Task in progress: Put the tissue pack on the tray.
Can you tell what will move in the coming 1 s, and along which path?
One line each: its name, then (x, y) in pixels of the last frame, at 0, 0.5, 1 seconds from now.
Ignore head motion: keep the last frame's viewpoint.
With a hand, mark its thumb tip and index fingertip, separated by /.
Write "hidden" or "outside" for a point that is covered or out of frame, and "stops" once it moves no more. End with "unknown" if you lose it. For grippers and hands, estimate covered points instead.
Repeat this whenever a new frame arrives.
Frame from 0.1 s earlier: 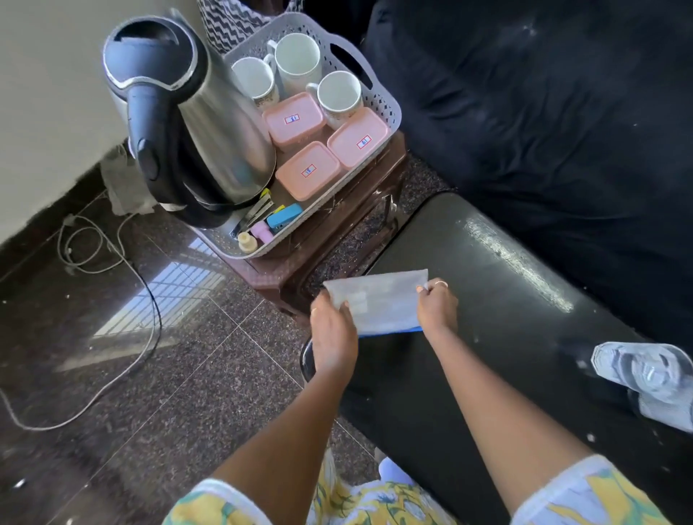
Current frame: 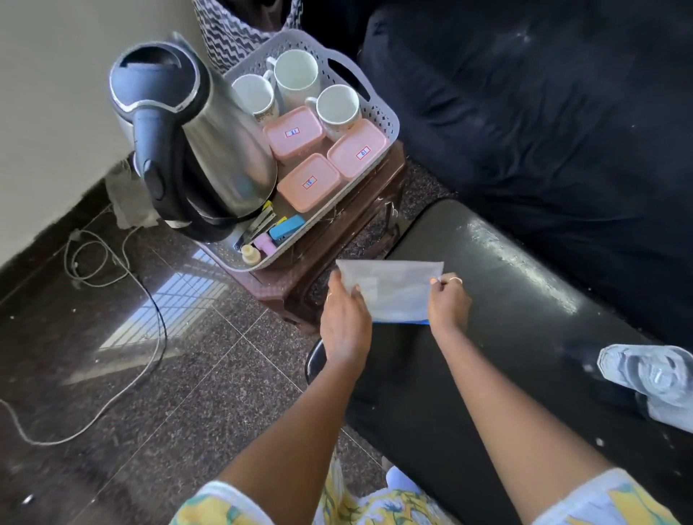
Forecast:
white tissue pack with blue edge: (391, 291) (334, 124) (289, 121)
left hand: (351, 284)/(332, 266) (283, 91)/(277, 49) (292, 94)/(268, 53)
right hand: (439, 280)/(437, 285) (384, 160)/(389, 139) (322, 150)/(328, 145)

